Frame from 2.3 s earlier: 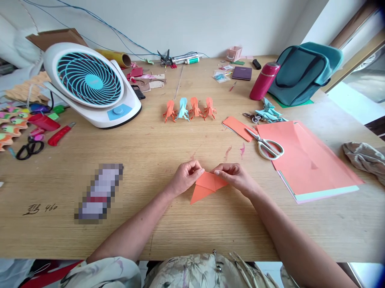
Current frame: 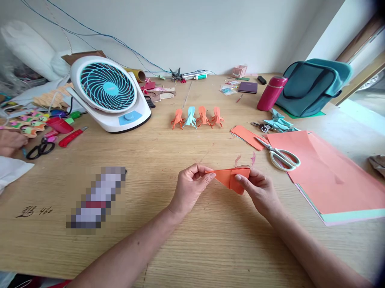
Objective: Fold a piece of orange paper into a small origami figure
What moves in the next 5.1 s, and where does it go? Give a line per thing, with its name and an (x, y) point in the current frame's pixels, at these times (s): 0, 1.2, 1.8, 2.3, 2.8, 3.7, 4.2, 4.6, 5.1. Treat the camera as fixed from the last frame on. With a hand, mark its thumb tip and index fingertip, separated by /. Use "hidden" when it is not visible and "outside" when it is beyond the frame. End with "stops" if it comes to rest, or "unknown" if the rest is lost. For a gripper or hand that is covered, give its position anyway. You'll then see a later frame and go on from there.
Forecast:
folded orange paper triangle: (232, 178) (233, 182) (233, 181) (231, 184) (230, 181) (231, 179) (234, 180) (234, 184) (232, 188)
left hand: (217, 174)/(212, 176) (221, 180)/(215, 183) (222, 180)/(216, 184) (222, 182)/(220, 186) (220, 181)/(216, 187) (217, 179)/(214, 185) (219, 180)/(214, 186) (222, 182)/(214, 188) (226, 187)/(220, 190)
right hand: (235, 176)/(231, 176) (232, 177)/(236, 161) (232, 177)/(237, 161) (229, 184)/(233, 165) (230, 179)/(233, 176) (240, 175)/(235, 175) (243, 172)/(235, 173) (239, 171)/(234, 175) (233, 179)/(228, 183)

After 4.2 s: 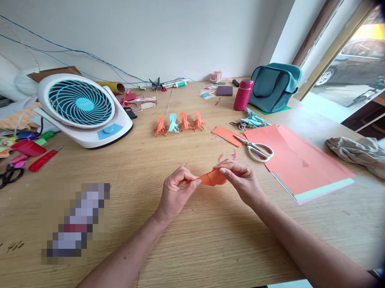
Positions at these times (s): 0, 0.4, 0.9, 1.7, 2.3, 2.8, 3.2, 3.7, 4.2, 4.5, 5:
folded orange paper triangle: (213, 178) (215, 181) (213, 186) (204, 172) (205, 172) (205, 173) (205, 172) (205, 173) (198, 179) (199, 181) (202, 182)
left hand: (200, 180)/(196, 186) (204, 181)/(198, 188) (208, 185)/(203, 190) (201, 176)/(196, 178) (202, 176)/(195, 179) (203, 177)/(197, 180) (203, 176)/(197, 179) (203, 177)/(201, 173) (205, 180)/(203, 175) (207, 182)/(206, 176) (210, 184)/(210, 177)
right hand: (219, 169)/(214, 171) (216, 168)/(214, 173) (212, 176)/(210, 181) (204, 179)/(211, 191) (212, 171)/(218, 188) (216, 167)/(222, 184) (219, 166)/(224, 180) (219, 166)/(224, 180) (212, 173)/(219, 188) (211, 175)/(216, 189) (208, 181)/(205, 183)

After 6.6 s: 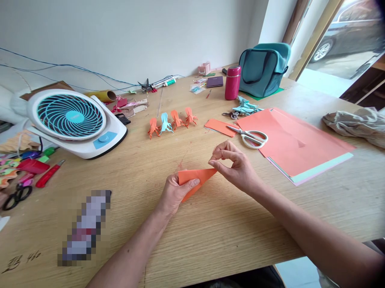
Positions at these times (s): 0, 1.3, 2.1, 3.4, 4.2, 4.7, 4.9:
folded orange paper triangle: (194, 178) (193, 178) (193, 178) (195, 183) (193, 189) (201, 182) (203, 179)
left hand: (202, 181)/(200, 178) (199, 179)/(197, 178) (199, 180)/(195, 181) (204, 188)/(201, 185) (197, 185)/(201, 187) (192, 172)/(201, 177) (201, 180)/(194, 184)
right hand: (208, 163)/(208, 165) (208, 173)/(209, 171) (208, 172)/(210, 180) (205, 181)/(210, 188) (207, 179)/(202, 183) (207, 167)/(216, 175) (206, 167)/(217, 173)

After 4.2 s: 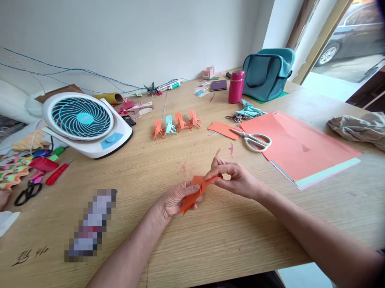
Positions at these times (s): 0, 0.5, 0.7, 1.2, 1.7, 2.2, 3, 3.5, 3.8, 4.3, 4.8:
folded orange paper triangle: (197, 190) (204, 184) (207, 181) (206, 180) (203, 172) (207, 164) (204, 170) (210, 184) (203, 183) (202, 183) (205, 185)
left hand: (201, 186)/(204, 188) (196, 173)/(204, 178) (204, 182)/(198, 186) (202, 181)/(194, 186) (191, 169)/(197, 180) (197, 173)/(193, 177) (195, 173)/(194, 171) (194, 175)/(202, 178) (187, 170)/(197, 170) (190, 170)/(190, 178) (193, 172)/(194, 179)
right hand: (210, 181)/(206, 185) (211, 169)/(219, 177) (209, 169)/(220, 175) (221, 154)/(216, 160) (208, 170)/(218, 180) (211, 164)/(216, 174) (208, 176)/(207, 178) (207, 180)/(202, 180) (207, 175)/(206, 177) (207, 175)/(204, 175) (204, 177)/(205, 181)

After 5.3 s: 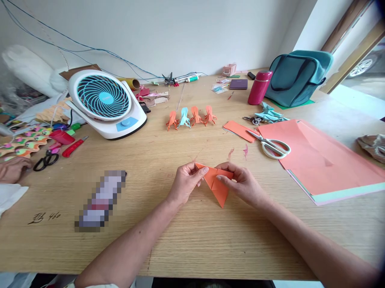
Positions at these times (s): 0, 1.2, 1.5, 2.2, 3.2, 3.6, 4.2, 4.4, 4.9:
folded orange paper triangle: (217, 182) (214, 184) (215, 189) (228, 201) (229, 201) (231, 201) (231, 204) (239, 210) (240, 208)
left hand: (210, 168)/(206, 174) (204, 164)/(203, 174) (201, 167)/(203, 162) (227, 213)/(226, 190) (228, 208)/(228, 193) (230, 201)/(229, 194) (231, 197)/(227, 196) (230, 203)/(230, 201) (219, 196)/(220, 199)
right hand: (218, 176)/(214, 175) (221, 179)/(224, 183) (222, 182)/(228, 186) (233, 189)/(228, 189) (240, 197)/(236, 197) (246, 190)/(249, 194) (234, 199)/(238, 202) (238, 202)/(241, 207) (236, 200)/(248, 207)

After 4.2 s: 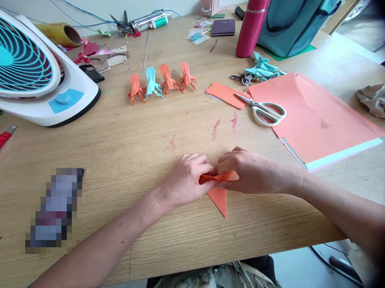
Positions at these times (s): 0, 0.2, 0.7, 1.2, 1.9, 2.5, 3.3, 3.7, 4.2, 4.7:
folded orange paper triangle: (218, 188) (227, 194) (228, 193) (228, 189) (225, 186) stops
left hand: (218, 181)/(213, 179) (217, 187)/(217, 184) (204, 183)/(205, 184) (204, 185)/(202, 188) (196, 183)/(196, 186) (193, 181)/(195, 185) (204, 205)/(216, 195) (206, 213)/(216, 195) (205, 214)/(214, 195) (204, 209)/(212, 193)
right hand: (221, 183)/(226, 185) (226, 186)/(230, 189) (224, 183)/(237, 189) (227, 177)/(232, 182) (227, 173)/(234, 179) (228, 173)/(232, 177) (227, 174)/(231, 176) (227, 173)/(230, 176) (227, 174)/(230, 176) (230, 174)/(231, 177)

